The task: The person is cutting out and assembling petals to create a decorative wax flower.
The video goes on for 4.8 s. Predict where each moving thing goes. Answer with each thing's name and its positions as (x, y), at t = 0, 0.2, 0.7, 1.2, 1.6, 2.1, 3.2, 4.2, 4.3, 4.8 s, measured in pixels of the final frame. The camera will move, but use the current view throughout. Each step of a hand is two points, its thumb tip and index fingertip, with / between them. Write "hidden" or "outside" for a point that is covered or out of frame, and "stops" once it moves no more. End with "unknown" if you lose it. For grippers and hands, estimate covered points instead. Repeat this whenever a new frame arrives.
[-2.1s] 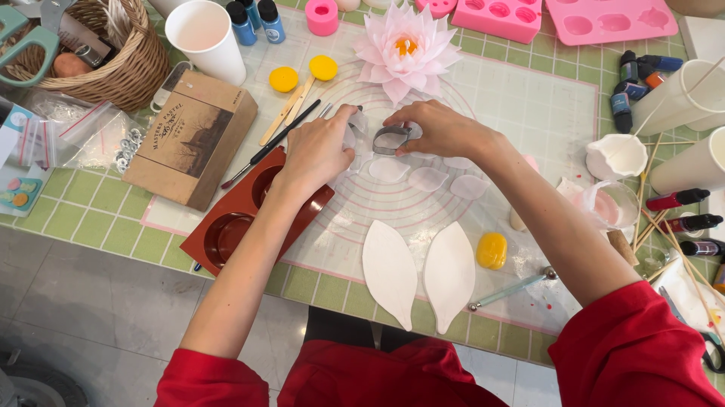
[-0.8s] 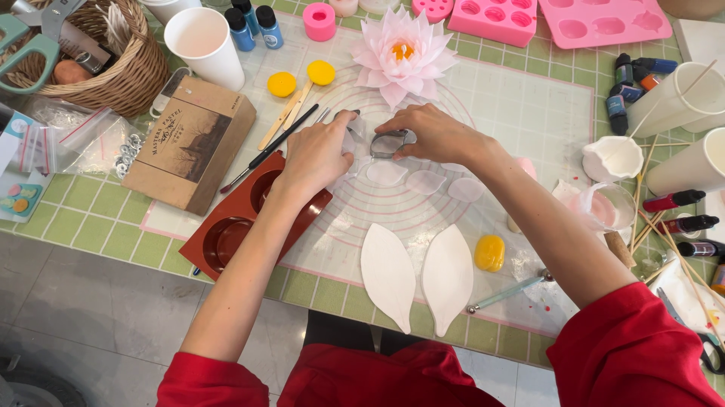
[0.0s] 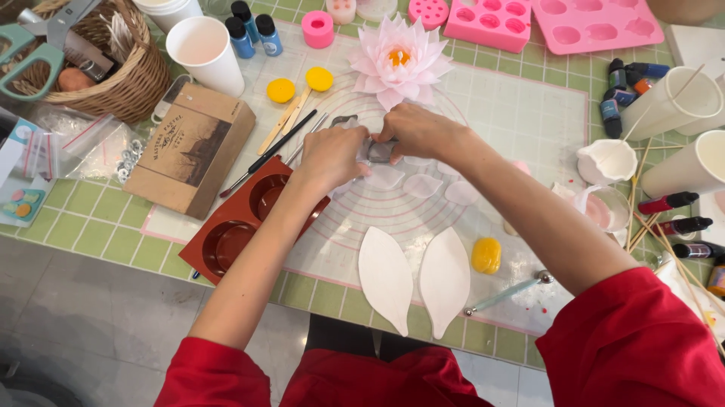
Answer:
large metal petal cutter: (379, 150) (378, 151) (382, 151) (387, 146) (396, 120) (457, 100) (477, 118) (541, 138) stops
pale pink wax sheet scrap: (349, 184) (349, 184) (349, 184) (358, 166) (332, 151) (355, 131) (396, 193) (372, 204) (377, 218) (393, 244)
pale pink wax petal: hidden hidden hidden hidden (386, 146) hidden (439, 146) (418, 159) (420, 160) (422, 171)
left hand: (367, 174)/(366, 138) (369, 176)/(364, 146) (351, 163)/(364, 153) (342, 160)/(348, 148) (343, 139)/(338, 123) (361, 94)/(365, 76) (432, 150)/(421, 143) (408, 167)/(403, 166) (412, 178)/(409, 172) (430, 192)/(435, 184)
right hand: (395, 163)/(374, 144) (393, 163)/(380, 147) (395, 162)/(384, 148) (396, 162)/(377, 131) (404, 136)/(390, 107) (472, 93)/(451, 101) (496, 108)/(466, 114) (452, 172)/(436, 164) (457, 171)/(443, 163) (469, 188)/(451, 181)

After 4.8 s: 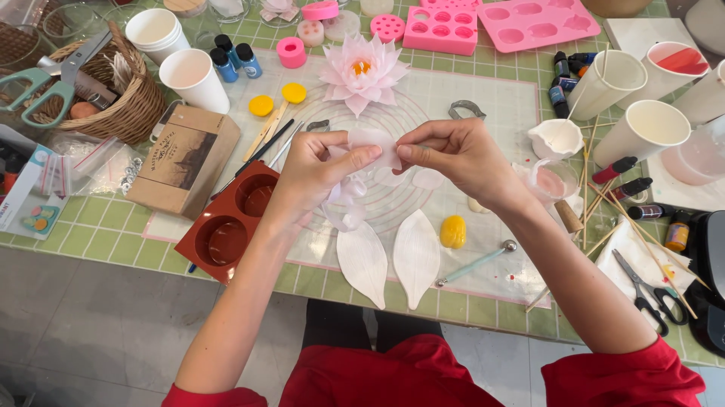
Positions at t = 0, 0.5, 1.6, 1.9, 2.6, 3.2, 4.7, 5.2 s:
pale pink wax sheet scrap: (344, 199) (345, 201) (348, 198) (348, 200) (295, 180) (420, 63) (658, 92) (631, 63)
small melting cup with wooden handle: (553, 181) (553, 181) (553, 181) (553, 181) (553, 181) (553, 181) (553, 181) (549, 165)
left hand: (373, 156)/(379, 152) (374, 156)/(381, 149) (377, 154)/(384, 144) (378, 158)/(385, 148) (319, 160)/(315, 157) (406, 29)/(426, 29) (700, 86)/(670, 56) (629, 64)/(607, 52)
right hand: (406, 151)/(395, 150) (408, 150)/(400, 146) (411, 139)/(405, 137) (404, 147)/(387, 142) (375, 133)/(376, 133) (464, 47)/(402, 60) (669, 83)/(637, 74) (715, 31)/(656, 44)

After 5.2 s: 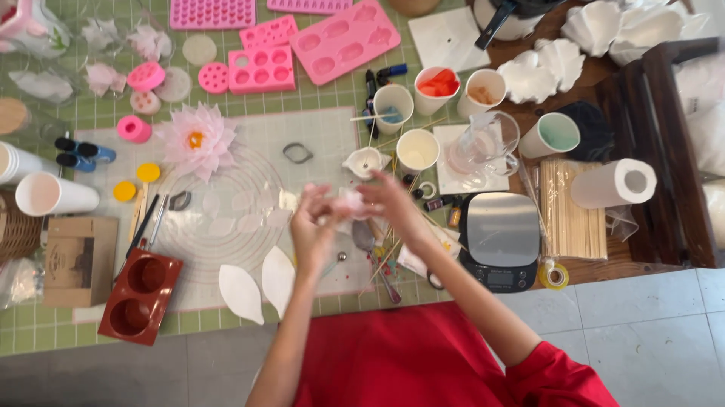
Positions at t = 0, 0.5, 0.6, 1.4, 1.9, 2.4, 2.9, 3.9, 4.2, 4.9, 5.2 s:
pale pink wax sheet scrap: (350, 203) (358, 191) (367, 190) (370, 194) (367, 195) (372, 188) (506, 68) outside outside outside outside
small melting cup with wooden handle: (365, 210) (361, 199) (365, 200) (367, 199) (365, 198) (367, 192) (496, 81) outside outside outside outside
black saucepan: (506, 7) (506, 7) (506, 7) (506, 7) (506, 7) (506, 7) (506, 7) outside outside outside outside
left hand: (345, 209)/(336, 199) (353, 193)/(350, 184) (359, 190)/(364, 183) (356, 200)/(356, 196) (354, 159)/(353, 157) (351, 41)/(349, 47) (478, 5)/outside (440, 2)/(427, 10) (403, 11)/(388, 24) (385, 40)/(375, 46) (385, 45)/(371, 51)
right hand: (386, 179)/(371, 172) (386, 227)/(387, 219) (381, 228)/(387, 217) (378, 228)/(384, 225) (378, 228)/(383, 224) (389, 223)/(390, 219) (513, 128)/(507, 130) outside/(581, 8) outside/(565, 1) outside outside/(524, 2)

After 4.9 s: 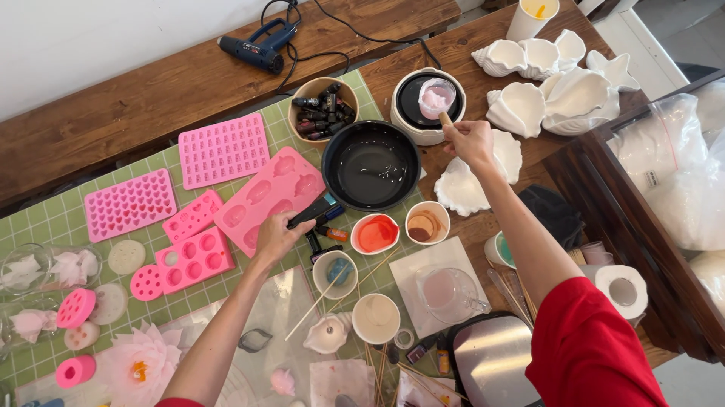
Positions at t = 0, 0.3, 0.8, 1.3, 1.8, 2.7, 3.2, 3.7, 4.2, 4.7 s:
pale pink wax sheet scrap: (434, 101) (438, 100) (442, 101) (421, 141) hidden hidden hidden hidden hidden hidden
small melting cup with wooden handle: (436, 98) (441, 98) (445, 99) (423, 138) hidden hidden hidden hidden hidden hidden
black saucepan: (370, 165) (375, 163) (375, 164) (358, 195) (358, 195) hidden hidden hidden hidden hidden
black-handled scissors: outside outside outside outside outside outside outside outside (484, 405) outside
left hand: (314, 224)/(307, 225) (317, 221)/(305, 226) (320, 221)/(307, 217) (289, 240)/(272, 224) outside outside outside outside outside outside
right hand: (445, 126)/(447, 129) (447, 125)/(449, 129) (450, 127)/(455, 130) (432, 223)/(430, 207) outside outside outside outside outside outside

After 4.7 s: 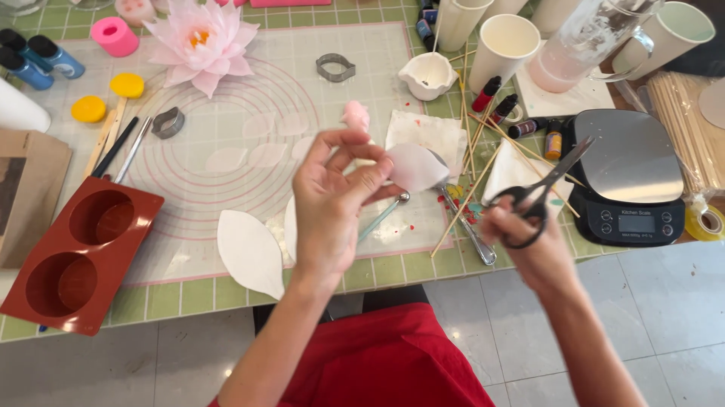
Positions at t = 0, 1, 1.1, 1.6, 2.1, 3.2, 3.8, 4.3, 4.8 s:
pale pink wax petal: (417, 167) (436, 188) (437, 191) (445, 193) (449, 194) (451, 194) (450, 194) (450, 196) (455, 203)
black-handled scissors: (537, 194) (454, 237) (455, 240) (462, 243) (463, 241) (463, 240) (461, 239) (466, 236) (471, 235)
left hand: (386, 165)/(369, 141) (434, 195)/(440, 192) (436, 196)/(440, 194) (448, 197)/(450, 196) (451, 199)/(455, 199) (453, 201)/(456, 202) (451, 200)/(456, 200) (450, 203)/(453, 203) (456, 210)/(459, 210)
right hand: (497, 214)/(502, 213) (435, 267)/(440, 257) (433, 270)/(438, 265) (438, 261)/(451, 264) (437, 257)/(452, 263) (439, 253)/(450, 270) (437, 253)/(443, 270) (446, 260)/(450, 269) (450, 254)/(458, 267)

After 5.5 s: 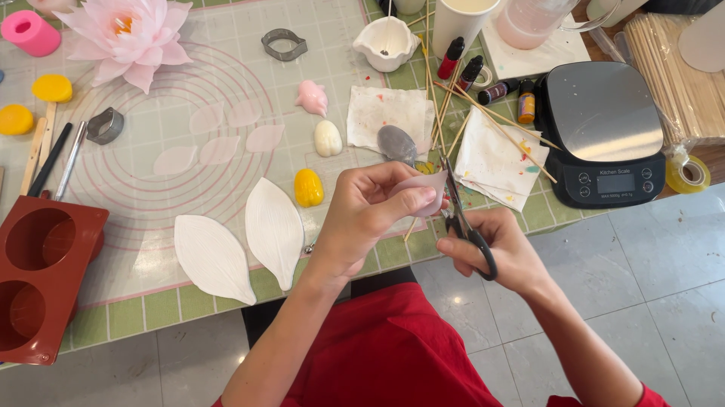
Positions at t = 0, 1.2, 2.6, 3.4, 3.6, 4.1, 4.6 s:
pale pink wax petal: (424, 190) (418, 202) (427, 211) (423, 219) (421, 220) (424, 230) (428, 239)
black-handled scissors: (460, 218) (509, 180) (514, 172) stops
left hand: (426, 193)/(431, 195) (416, 214)/(422, 208) (433, 228)/(431, 223) (426, 231)/(422, 230) (422, 233)/(419, 232) (424, 239)/(425, 239) (424, 242)/(430, 243)
right hand: (442, 243)/(464, 260) (524, 163)/(535, 154) (456, 217)/(446, 209) (454, 211)/(447, 206) (471, 192)/(464, 197) (457, 210)/(451, 207) (455, 230)/(451, 217)

